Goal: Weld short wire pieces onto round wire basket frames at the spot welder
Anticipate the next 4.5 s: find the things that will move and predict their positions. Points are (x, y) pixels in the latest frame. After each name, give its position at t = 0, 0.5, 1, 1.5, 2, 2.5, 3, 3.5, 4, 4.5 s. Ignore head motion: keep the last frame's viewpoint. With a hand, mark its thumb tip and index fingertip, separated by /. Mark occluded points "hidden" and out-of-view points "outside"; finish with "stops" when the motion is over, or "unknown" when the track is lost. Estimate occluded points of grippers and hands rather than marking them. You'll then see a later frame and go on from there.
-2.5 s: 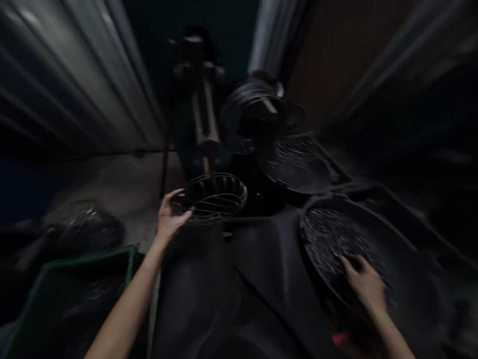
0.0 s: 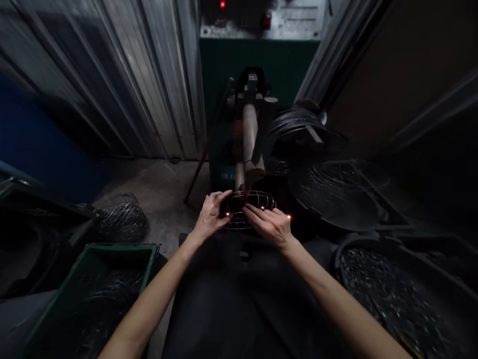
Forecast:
round wire basket frame: (249, 209) (253, 222) (256, 237) (256, 242) (254, 226) (251, 213) (250, 211) (249, 209) (253, 235) (209, 279)
short wire piece: hidden hidden (312, 291) (253, 235) (249, 223) (246, 213) (245, 209) (245, 206) hidden hidden
left hand: (230, 215)/(232, 193) (234, 226)/(232, 202) (238, 239)/(237, 214) (242, 247)/(246, 223) (240, 230)/(240, 204) (237, 221)/(236, 196) (236, 216)/(234, 190) (234, 214)/(232, 189) (226, 239)/(232, 224) (176, 325)/(185, 308)
right hand: (254, 218)/(243, 212) (358, 316)/(359, 322) (328, 295)/(322, 289) (258, 247)/(251, 236) (260, 231)/(246, 227) (256, 221)/(240, 217) (256, 216)/(240, 211) (256, 214)/(241, 211) (335, 242)/(330, 235) (217, 234)/(216, 230)

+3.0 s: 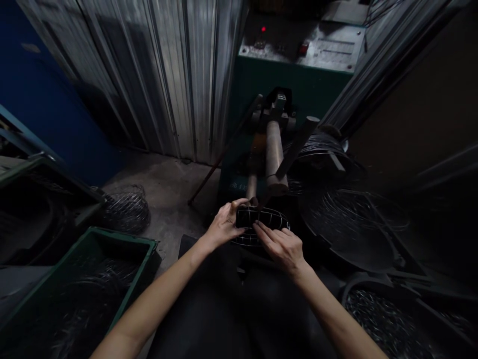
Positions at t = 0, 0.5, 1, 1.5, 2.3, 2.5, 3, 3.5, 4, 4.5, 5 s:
round wire basket frame: (260, 225) (259, 223) (260, 251) (206, 287) (232, 276) (251, 253) (299, 190) (235, 243) (235, 238) (236, 239) (235, 232)
left hand: (244, 228)/(247, 201) (242, 225)/(245, 199) (231, 250)/(241, 236) (167, 330)/(180, 313) (226, 255)/(214, 231) (247, 233)/(232, 218) (278, 198)/(269, 205) (249, 213)/(254, 230) (243, 208)/(253, 224) (242, 206)/(253, 221) (239, 205)/(250, 218)
right hand: (266, 232)/(250, 224) (266, 230)/(251, 224) (350, 278)/(344, 269) (220, 241)/(219, 237) (253, 264)/(254, 255) (283, 261)/(283, 252) (349, 241)/(338, 238) (317, 240)/(307, 236) (277, 206)/(272, 202) (279, 215)/(273, 211) (280, 218)/(276, 212)

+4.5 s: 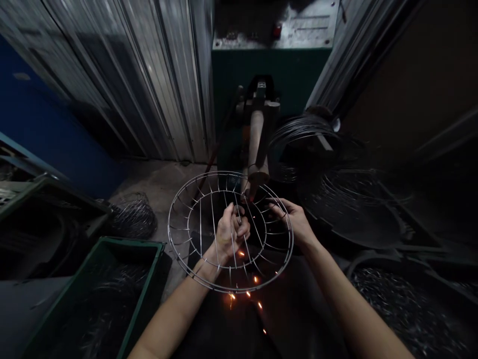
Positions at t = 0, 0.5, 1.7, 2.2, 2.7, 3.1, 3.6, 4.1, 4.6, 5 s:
round wire basket frame: (230, 231) (228, 224) (222, 217) (223, 222) (221, 218) (222, 217) (224, 217) (224, 216) (221, 215) (223, 220)
left hand: (232, 199)/(244, 212) (229, 198)/(241, 210) (218, 193)/(231, 200) (219, 189)/(225, 197) (219, 190)/(224, 197) (215, 190)/(220, 199) (212, 191)/(218, 201) (209, 190)/(215, 201) (212, 193)/(215, 200) (219, 197)/(220, 202)
right hand: (269, 203)/(265, 200) (271, 205)/(268, 200) (273, 211)/(271, 208) (263, 201)/(264, 199) (261, 197)/(262, 196) (259, 197)/(260, 197) (265, 203)/(266, 199) (265, 203)/(265, 200) (264, 203)/(264, 201) (265, 206)/(267, 205)

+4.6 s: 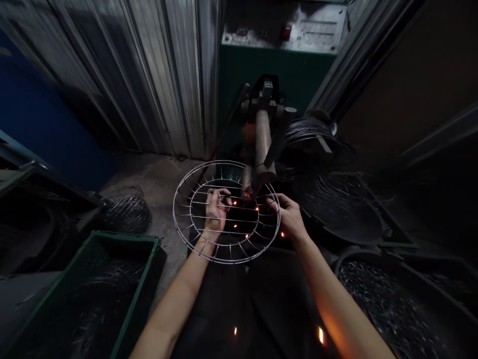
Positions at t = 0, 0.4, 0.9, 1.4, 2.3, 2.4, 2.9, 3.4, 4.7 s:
round wire basket frame: (226, 211) (228, 217) (229, 215) (228, 216) (228, 215) (228, 214) (232, 219) (234, 221) (228, 219)
left hand: (219, 190)/(221, 197) (226, 194)/(225, 199) (223, 193)/(224, 199) (222, 193)/(224, 199) (222, 198)/(223, 200) (228, 204)/(222, 200) (226, 200)/(236, 198) (226, 203)/(234, 198) (221, 202)/(225, 199)
right hand: (268, 202)/(267, 200) (270, 204)/(270, 204) (263, 195)/(264, 195) (263, 194)/(263, 195) (264, 196)/(264, 196) (268, 198)/(268, 197) (267, 199)/(270, 200) (262, 191)/(270, 185) (269, 200)/(269, 196)

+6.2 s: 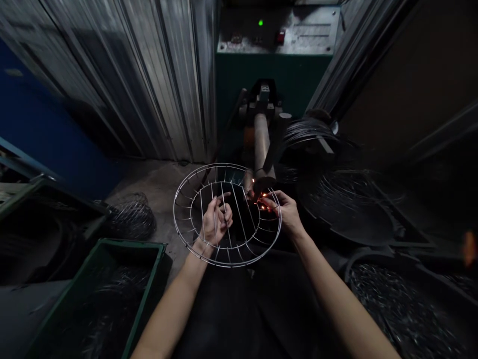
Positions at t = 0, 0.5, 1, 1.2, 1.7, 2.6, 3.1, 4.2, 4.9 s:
round wire basket frame: (227, 214) (225, 206) (223, 207) (224, 206) (223, 207) (224, 204) (224, 203) (224, 205) (224, 198)
left hand: (217, 194)/(231, 196) (212, 191)/(225, 194) (214, 190)/(222, 196) (213, 191)/(221, 197) (215, 192)/(221, 201) (217, 194)/(221, 202) (217, 195)/(221, 204) (216, 196)/(225, 201) (217, 192)/(223, 199)
right hand: (263, 199)/(265, 197) (267, 204)/(267, 202) (268, 204)/(269, 200) (268, 204)/(269, 202) (268, 205)/(269, 202) (265, 202)/(266, 200) (265, 200)/(268, 198) (269, 211)/(269, 208) (267, 205)/(268, 202)

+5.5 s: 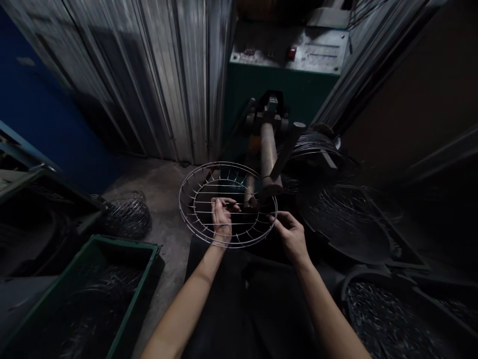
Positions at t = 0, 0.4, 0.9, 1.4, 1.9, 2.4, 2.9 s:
round wire basket frame: (228, 204) (227, 206) (227, 202) (227, 201) (229, 205) (236, 210) (244, 203)
left hand: (218, 200)/(229, 203) (218, 200)/(229, 203) (219, 200)/(230, 201) (221, 199)/(230, 199) (221, 200)/(230, 201) (225, 201)/(233, 204) (228, 174)/(240, 197)
right hand: (270, 217)/(270, 216) (268, 216)/(269, 214) (268, 217)/(270, 215) (270, 214)/(271, 214) (277, 246)/(277, 245) (281, 254)/(282, 254) (298, 295)/(296, 289)

